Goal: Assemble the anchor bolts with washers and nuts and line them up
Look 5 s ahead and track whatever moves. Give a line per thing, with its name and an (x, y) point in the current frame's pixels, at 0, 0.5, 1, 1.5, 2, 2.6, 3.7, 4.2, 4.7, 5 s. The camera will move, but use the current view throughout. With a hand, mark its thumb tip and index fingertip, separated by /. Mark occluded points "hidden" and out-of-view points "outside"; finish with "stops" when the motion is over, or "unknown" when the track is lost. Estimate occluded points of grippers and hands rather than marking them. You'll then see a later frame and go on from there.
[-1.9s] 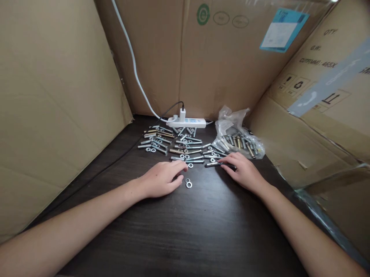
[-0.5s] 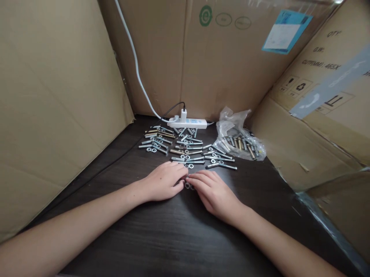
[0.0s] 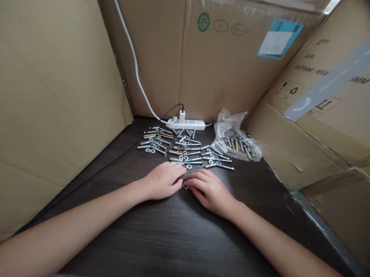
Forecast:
silver flat washer: (186, 185) (188, 185) (210, 173) (215, 169) stops
silver spring washer: (186, 181) hidden hidden hidden (220, 171) stops
gold anchor bolt: (227, 145) (227, 145) (227, 145) (227, 145) (227, 145) (227, 145) (240, 148) (196, 178) (189, 173) (190, 172)
left hand: (183, 179)/(182, 182) (182, 179)/(182, 182) (182, 179)/(181, 182) (181, 179)/(180, 182) (181, 179)/(180, 183) (181, 178)/(179, 182) (182, 178)/(182, 180) (188, 183)/(190, 177) stops
right hand: (192, 188)/(185, 187) (194, 189)/(189, 188) (212, 177)/(212, 177) (226, 175)/(218, 178) (233, 169)/(223, 170) (252, 154)/(249, 152) (241, 151)/(239, 157) (204, 179)/(206, 188) (190, 177)/(187, 176) (187, 177)/(186, 174)

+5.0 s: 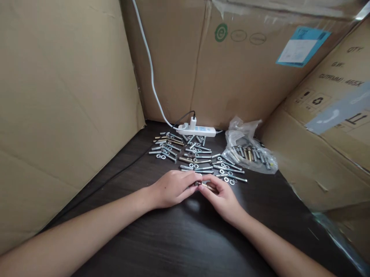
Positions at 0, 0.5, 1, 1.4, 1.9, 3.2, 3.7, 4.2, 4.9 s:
gold anchor bolt: (206, 185) (207, 187) (206, 189) (206, 186) (206, 188) (206, 192) (207, 188) (207, 186) (202, 194)
left hand: (197, 188)/(202, 184) (199, 189)/(199, 187) (197, 186)/(195, 185) (195, 189)/(200, 185) (197, 186)/(196, 188) (195, 188)/(190, 192) (196, 190)/(199, 186) (196, 189)/(200, 184) (192, 186)/(188, 186)
right hand: (200, 188)/(197, 184) (201, 190)/(202, 188) (199, 193)/(200, 191) (202, 189)/(201, 187) (200, 192)/(200, 190) (199, 196)/(198, 194) (201, 190)/(200, 189) (203, 188)/(201, 188) (197, 199)/(195, 194)

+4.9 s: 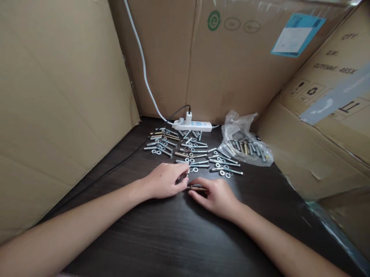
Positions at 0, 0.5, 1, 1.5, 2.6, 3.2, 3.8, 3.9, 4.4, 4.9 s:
gold anchor bolt: (197, 189) (197, 187) (197, 184) (197, 183) (194, 182) (201, 182) (201, 182) (201, 180) (201, 182) (165, 160)
left hand: (186, 180)/(183, 180) (184, 188)/(184, 186) (184, 189)/(185, 187) (190, 189)/(190, 185) (183, 182)/(184, 182) (191, 184)/(192, 183) (189, 180)/(190, 178) (189, 179)/(190, 178) (191, 181)/(192, 181) (160, 155)/(158, 157)
right hand: (192, 193)/(190, 188) (192, 191)/(191, 185) (200, 187)/(200, 189) (196, 186)/(192, 184) (196, 187)/(197, 189) (197, 185)/(196, 187) (199, 185)/(200, 186) (200, 183)/(201, 185) (198, 185)/(194, 182) (200, 184)/(194, 176)

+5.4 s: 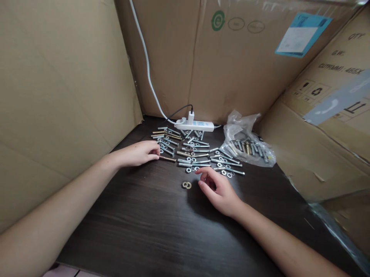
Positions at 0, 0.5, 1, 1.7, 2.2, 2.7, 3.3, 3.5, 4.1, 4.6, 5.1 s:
left hand: (160, 157)/(157, 158) (160, 155)/(159, 155) (151, 154)/(150, 154) (162, 161)/(156, 162) (188, 192)/(191, 192) (164, 168)/(165, 172) (153, 155)/(158, 159) (152, 154)/(157, 158) (155, 153)/(156, 160) (163, 149)/(164, 155) (167, 155)/(167, 160)
right hand: (201, 184)/(196, 176) (201, 184)/(196, 178) (201, 184)/(196, 179) (200, 185)/(195, 185) (200, 185)/(196, 188) (200, 187)/(196, 189) (200, 187)/(196, 189) (200, 187)/(196, 189) (200, 187)/(196, 189) (226, 165)/(223, 165) (248, 153)/(250, 158)

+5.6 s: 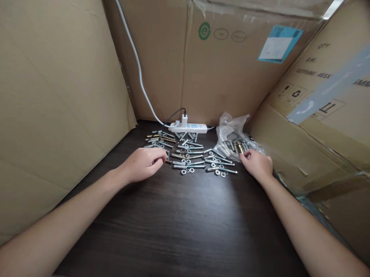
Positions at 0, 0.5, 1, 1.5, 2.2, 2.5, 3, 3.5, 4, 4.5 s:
gold anchor bolt: (241, 149) (246, 143) (192, 164) (198, 167) (198, 168) (198, 169) (200, 169) (200, 170) (201, 169) (202, 172)
left hand: (162, 159)/(163, 165) (165, 162)/(168, 166) (190, 164)/(193, 160) (190, 178)/(194, 172) (191, 178)/(193, 176) (191, 175)/(189, 182) (188, 180)/(191, 177) (189, 181)/(191, 179) (188, 180)/(192, 178) (191, 183)/(192, 180)
right hand: (241, 155)/(244, 158) (250, 148)/(251, 149) (210, 165)/(212, 175) (210, 172)/(214, 185) (210, 173)/(214, 190) (208, 176)/(212, 191) (211, 174)/(214, 190) stops

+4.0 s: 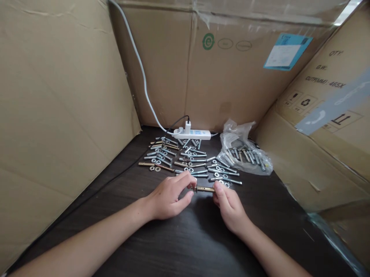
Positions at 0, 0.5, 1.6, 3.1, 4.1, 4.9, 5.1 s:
gold anchor bolt: (203, 189) (203, 191) (207, 197) (208, 200) stops
left hand: (190, 192)/(194, 190) (193, 196)/(195, 192) (195, 200)/(202, 194) (195, 203)/(201, 198) (195, 195)/(195, 197) (197, 200)/(198, 199) (198, 196)/(196, 201)
right hand: (216, 185)/(218, 201) (216, 186)/(218, 203) (202, 200)/(199, 198) (201, 204)/(202, 199) stops

